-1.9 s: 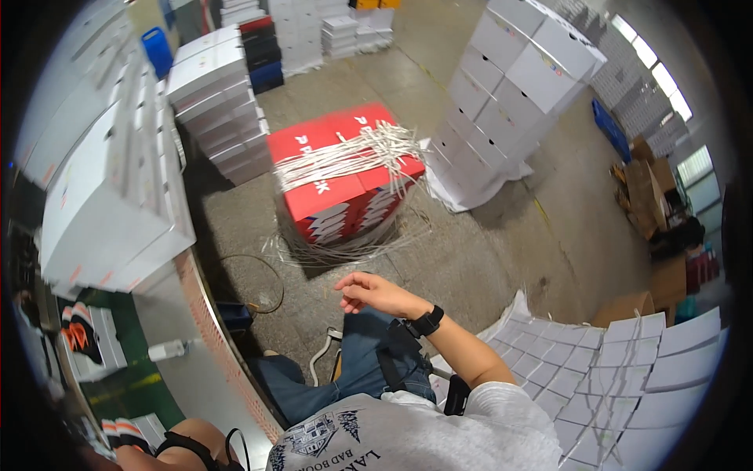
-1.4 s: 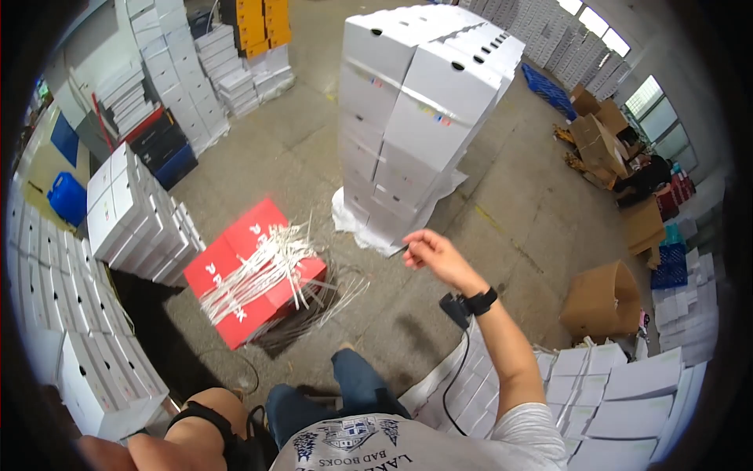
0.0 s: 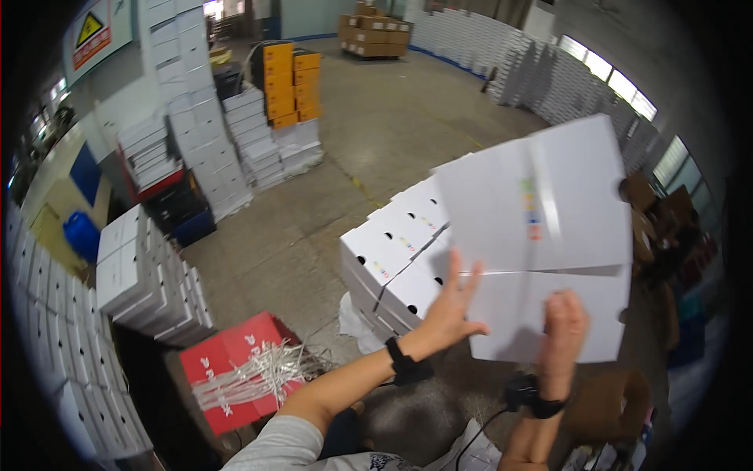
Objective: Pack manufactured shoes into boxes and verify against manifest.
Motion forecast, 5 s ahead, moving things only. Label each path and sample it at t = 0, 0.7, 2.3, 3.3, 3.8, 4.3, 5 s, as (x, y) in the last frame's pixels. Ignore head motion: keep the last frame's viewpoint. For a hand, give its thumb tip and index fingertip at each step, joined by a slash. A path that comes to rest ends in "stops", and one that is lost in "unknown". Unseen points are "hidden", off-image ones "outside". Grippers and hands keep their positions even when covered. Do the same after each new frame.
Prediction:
bundle of white GEOX shoeboxes: (535, 245) (499, 401) (204, 285) (193, 279) (191, 271) (181, 290) (219, 294)
white packing strap: (541, 235) (554, 377) hidden hidden hidden hidden (39, 276)
white GEOX shoebox lid: hidden hidden hidden (116, 418) (116, 418) (96, 424) hidden
left hand: (482, 331)/(474, 259) (479, 438)/(491, 391) (202, 448)/(160, 411) unknown
right hand: (551, 293)/(552, 316) (568, 390)/(566, 404) unknown

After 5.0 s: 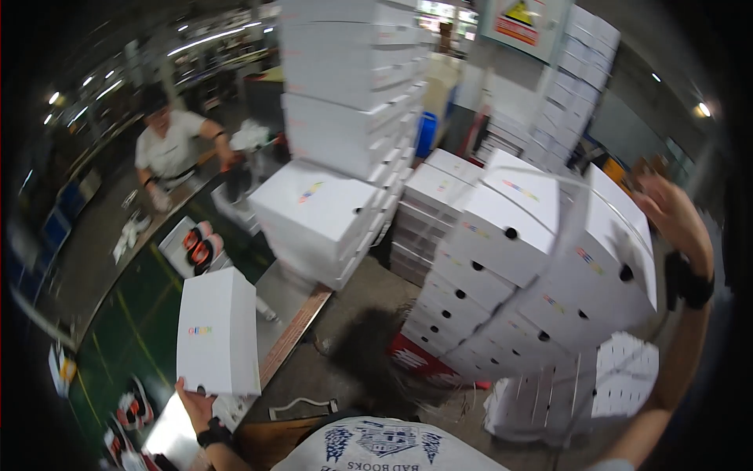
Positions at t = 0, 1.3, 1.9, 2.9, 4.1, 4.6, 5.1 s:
white packing strap: (582, 188) (382, 382) hidden hidden hidden hidden hidden
white shoebox base: (226, 339) (214, 377) (219, 381) (183, 354) (163, 355) (164, 350) (167, 344)
white GEOX shoebox lid: (214, 330) (210, 368) (216, 376) (162, 337) (145, 339) (145, 333) (147, 328)
barcode label sticker: hidden hidden (128, 387) (136, 385) (155, 351) (161, 350) (164, 346)
left hand: (179, 378)/(189, 368) (189, 386)/(179, 387) (189, 348)/(180, 342) (125, 395)/(124, 398) (141, 363)/(140, 362) (147, 366)/(145, 364) (148, 361)/(146, 358)
right hand: (642, 199)/(645, 189) (389, 397)/(391, 398) (251, 399)/(229, 389) (178, 343)/(163, 320) (161, 344)/(166, 335) (165, 343)/(168, 333) (168, 339)/(170, 327)

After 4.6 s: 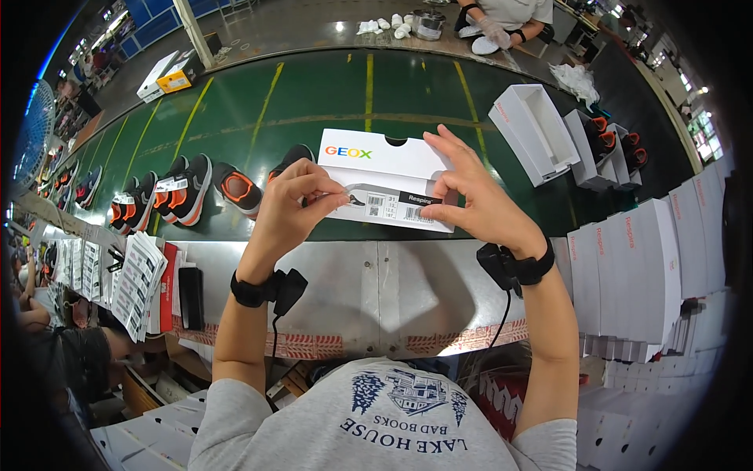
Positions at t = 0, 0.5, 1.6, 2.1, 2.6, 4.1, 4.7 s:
white shoebox base: (386, 200) (397, 197) (400, 185) (445, 229) (388, 144) (399, 143) (399, 143)
white GEOX shoebox lid: (386, 153) (394, 150) (404, 141) (450, 142) (524, 172) (465, 261) (465, 261)
barcode label sticker: (394, 206) (401, 203) (412, 189) (456, 257) (391, 181) (413, 189) (413, 189)
pair of black and orange sneakers: (261, 184) (261, 184) (261, 184) (261, 184) (261, 184) (318, 170) (434, 120)
small white hand stamp: hidden hidden hidden hidden hidden (440, 310) (538, 276)
left hand: (339, 201)/(339, 195) (352, 199)/(353, 191) (360, 216)/(329, 165) (436, 230)/(397, 156) (375, 166)/(356, 149) (308, 187)/(301, 171) (439, 86)/(442, 94)
right hand: (429, 216)/(451, 208) (438, 212)/(462, 203) (441, 165)/(448, 132) (490, 186)/(506, 142) (527, 274)/(547, 260) (448, 320)/(449, 303) (532, 279)/(547, 272)

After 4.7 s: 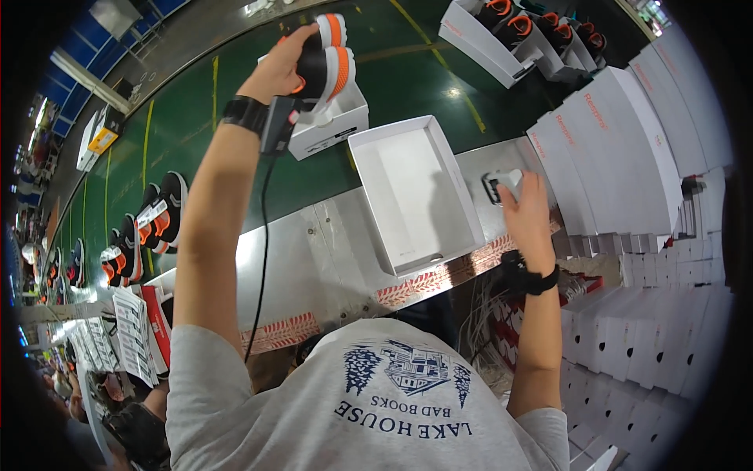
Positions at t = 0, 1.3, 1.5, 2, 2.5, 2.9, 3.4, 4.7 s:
white shoebox base: (326, 112) (329, 93) (367, 68) (362, 72) (370, 69) (360, 68) (379, 61) (379, 61)
white GEOX shoebox lid: (414, 194) (373, 149) (379, 114) (405, 110) (405, 109) (393, 105) stops
pair of black and orange sneakers: (320, 65) (349, 78) (392, 68) (389, 68) (398, 63) (381, 61) (406, 60) (406, 60)
printed manifest sheet: hidden (163, 375) (163, 375) (163, 375) (163, 375) (163, 375) (163, 375) (178, 383)
left hand: (314, 29)/(324, 36) (345, 144)/(338, 142) (366, 133)/(361, 122) (368, 137)/(361, 126) (377, 130)/(366, 118) (377, 132)/(364, 108) (297, 278)/(270, 262) (238, 355)/(233, 346)
right hand: (494, 191)/(510, 178) (414, 140)/(410, 137) (423, 124)/(413, 128) (421, 122)/(415, 121) (409, 143)/(408, 137) (402, 146)/(401, 138) (391, 151)/(387, 140) (381, 151)/(377, 142)

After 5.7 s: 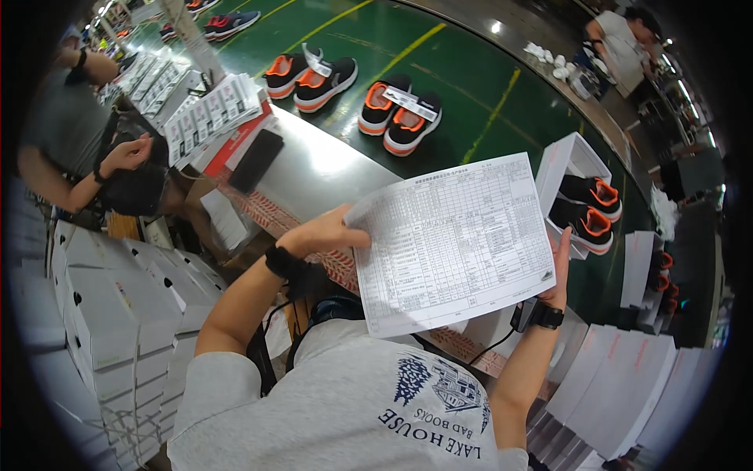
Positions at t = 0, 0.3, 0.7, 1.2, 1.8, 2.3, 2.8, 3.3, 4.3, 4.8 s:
printed manifest sheet: (453, 245) (461, 250) (460, 251) (471, 225) (462, 225) (459, 225) (457, 225) (459, 224) (444, 198) (227, 105)
left hand: (366, 243)/(379, 227) (388, 224)/(405, 206) (393, 223)/(410, 205) (399, 191)/(408, 181) (386, 186)/(394, 177) (385, 187)/(393, 177) (384, 187)/(393, 175) (386, 188)/(395, 176) (362, 168)/(369, 160) (173, 140)/(178, 137)
right hand: (565, 229)/(530, 218) (551, 258)/(530, 246) (541, 270)/(531, 252) (530, 265)/(526, 248) (519, 266)/(516, 248) (516, 265)/(512, 249) (513, 265)/(511, 248) (513, 266)/(512, 248) (523, 269)/(520, 250) (515, 263)/(510, 250)

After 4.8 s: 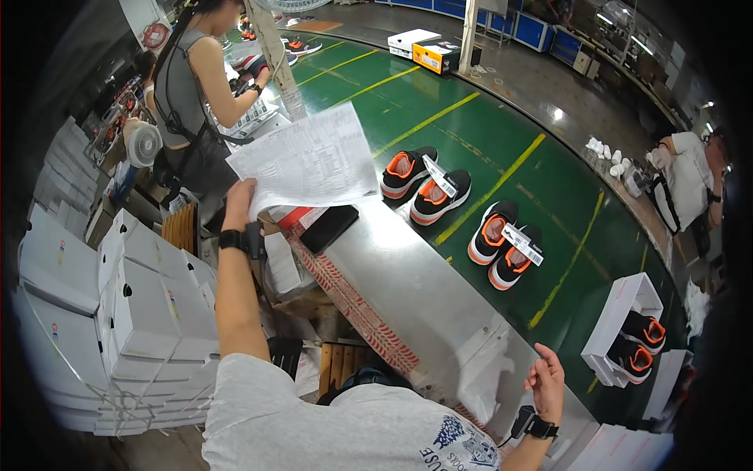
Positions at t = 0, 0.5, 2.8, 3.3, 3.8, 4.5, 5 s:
printed manifest sheet: (308, 162) (298, 165) (289, 168) (291, 164) (290, 158) (582, 203) (615, 219)
left hand: (254, 180)/(258, 178) (249, 172)/(253, 179) (289, 205)/(280, 174) (295, 195)/(296, 170) (296, 185)/(296, 165) (577, 226)/(591, 223) (579, 267)/(586, 255)
right hand: (540, 359)/(538, 346) (535, 368)/(533, 357) (503, 377)/(499, 368) (507, 388)/(504, 377) (505, 387)/(502, 375) (500, 452)/(505, 440) outside

